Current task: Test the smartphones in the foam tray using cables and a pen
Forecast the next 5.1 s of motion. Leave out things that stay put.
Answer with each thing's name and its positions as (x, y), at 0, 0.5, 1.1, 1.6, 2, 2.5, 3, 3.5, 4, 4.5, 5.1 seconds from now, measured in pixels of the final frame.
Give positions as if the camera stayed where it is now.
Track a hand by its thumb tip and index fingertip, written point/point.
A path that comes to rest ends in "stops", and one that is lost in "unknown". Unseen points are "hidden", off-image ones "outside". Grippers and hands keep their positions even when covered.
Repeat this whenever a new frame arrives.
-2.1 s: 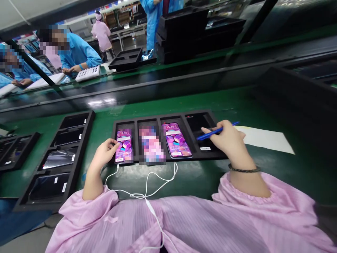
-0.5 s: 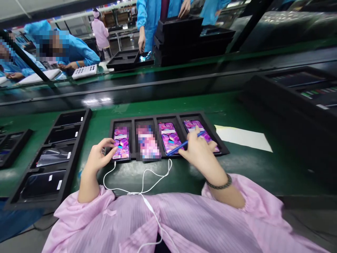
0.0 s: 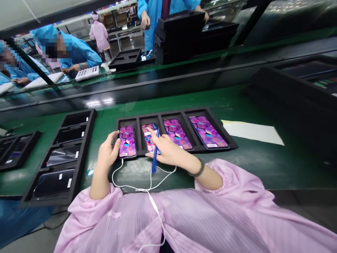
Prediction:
blue pen: (155, 151) (186, 143) (165, 145) (191, 134) (221, 137) (193, 140) (158, 136) (157, 141) (169, 136) (185, 130) (204, 124)
left hand: (119, 139)/(119, 133) (118, 139)/(118, 135) (116, 139)/(118, 135) (118, 142)/(120, 138) (113, 138)/(111, 136) (124, 131)/(108, 122) (135, 135)/(121, 121) (135, 136)/(120, 122) (135, 138)/(120, 123) (120, 132)/(107, 127) (119, 131)/(111, 127)
right hand: (147, 153)/(146, 135) (173, 139)/(178, 124) (155, 145)/(161, 139) (180, 133)/(185, 129) (218, 131)/(219, 133) (188, 133)/(190, 135) (156, 134)/(160, 133) (153, 137)/(158, 137) (163, 132)/(168, 132) (178, 129)/(185, 128) (195, 122)/(201, 122)

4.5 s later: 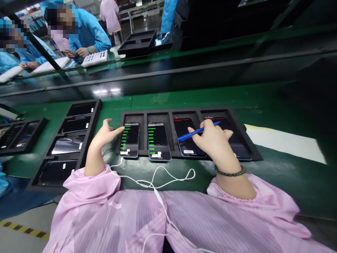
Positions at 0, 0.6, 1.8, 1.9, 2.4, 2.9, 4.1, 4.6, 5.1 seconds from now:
blue pen: (199, 131) (222, 126) (238, 130) (240, 131) (142, 164) (153, 150) (174, 159) (172, 159) (171, 160)
left hand: (124, 127)/(111, 120) (124, 126)/(115, 121) (110, 129)/(107, 129) (102, 135)/(101, 135) (119, 155)/(120, 163) (114, 147)/(119, 146) (116, 151)/(122, 145) (117, 150)/(123, 144) (117, 145)/(121, 138)
right hand: (190, 129)/(198, 130) (212, 124)/(220, 125) unknown

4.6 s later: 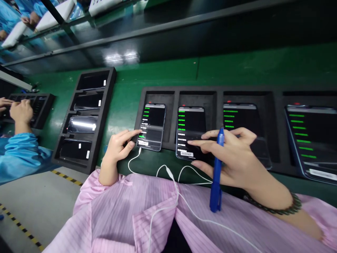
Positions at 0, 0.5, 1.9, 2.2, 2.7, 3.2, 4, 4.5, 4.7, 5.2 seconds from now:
blue pen: (217, 169) (215, 170) outside hidden outside (329, 246) (296, 156) (235, 180) (223, 160) (224, 155)
white earphone cable: (171, 174) (171, 174) (187, 242) outside outside outside stops
white multi-plug charging cable bunch: hidden hidden (103, 162) (103, 165) (144, 184) (181, 188) (184, 183) (181, 180) stops
left hand: (135, 142)/(141, 132) (134, 136)/(139, 123) (128, 127)/(131, 121) (129, 130)/(129, 123) (149, 188)/(151, 167) (201, 199)/(177, 179) (204, 186)/(178, 175) (202, 177)/(176, 167) (204, 176)/(176, 167) (201, 176)/(178, 170)
right hand: (192, 158)/(190, 147) (191, 160)/(190, 149) outside/(178, 251) outside outside (245, 216)/(225, 188) (261, 146)/(267, 148) (203, 175)/(196, 159) (196, 160)/(193, 148) (198, 153)/(196, 140)

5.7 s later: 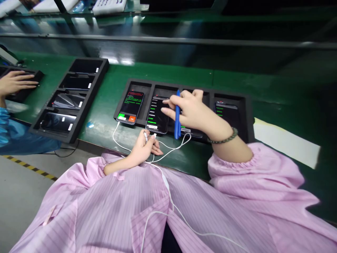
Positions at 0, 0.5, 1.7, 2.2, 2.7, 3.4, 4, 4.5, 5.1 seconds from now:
blue pen: (177, 115) (170, 101) (193, 195) (250, 209) (209, 140) (215, 133) (219, 114) (204, 104) (205, 106)
white earphone cable: (166, 183) (166, 183) (167, 185) (183, 205) (180, 186) stops
white multi-plug charging cable bunch: (149, 141) (150, 139) (139, 151) (155, 139) (175, 145) (188, 147) stops
left hand: (160, 134)/(147, 136) (159, 130)/(146, 133) (142, 132)/(133, 134) (172, 144)/(166, 162) (194, 137)/(188, 147) (194, 144)/(195, 154) (189, 139)/(194, 145) (190, 137)/(193, 142) (190, 138)/(194, 142)
right hand: (161, 110)/(167, 110) (162, 97)/(167, 101) (169, 186)/(156, 187) (187, 223)/(178, 223) (192, 130)/(188, 131) (200, 122)/(196, 127) (207, 104)/(204, 107) (189, 104)/(200, 103) (185, 115)/(201, 104)

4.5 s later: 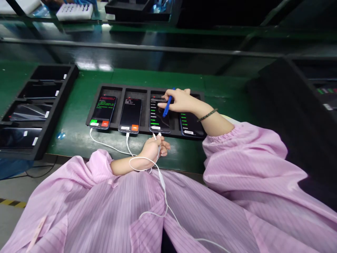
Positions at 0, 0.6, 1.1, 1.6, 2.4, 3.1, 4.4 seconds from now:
blue pen: (168, 103) (169, 105) (169, 107) (205, 112) (206, 111) (204, 112) (202, 106)
white multi-plug charging cable bunch: (158, 141) (158, 142) (158, 142) (156, 148) (188, 142) (189, 141) (193, 144)
left hand: (160, 134)/(162, 138) (160, 135)/(162, 138) (160, 136)/(162, 137) (161, 153)/(165, 155) (190, 141)/(194, 146) (192, 141)/(198, 143) (196, 143)/(201, 147)
right hand: (156, 105)/(166, 103) (154, 114)/(166, 103) (155, 113)/(167, 104) (187, 124)/(202, 110) (187, 115)/(199, 108) (188, 116)/(197, 103) (183, 110)/(197, 98)

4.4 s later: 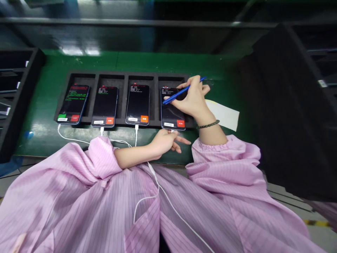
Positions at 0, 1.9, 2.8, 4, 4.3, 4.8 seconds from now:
blue pen: (183, 91) (183, 93) (95, 133) (83, 127) (86, 125) (84, 123)
white earphone cable: (152, 169) (152, 169) (124, 170) (120, 162) stops
white multi-plug charging cable bunch: (173, 134) hidden (134, 128) stops
right hand: (164, 97)/(179, 83) (166, 96)/(183, 89) (69, 129)/(76, 121) (69, 115)/(73, 117) (72, 113)/(79, 114) (69, 111)/(78, 113)

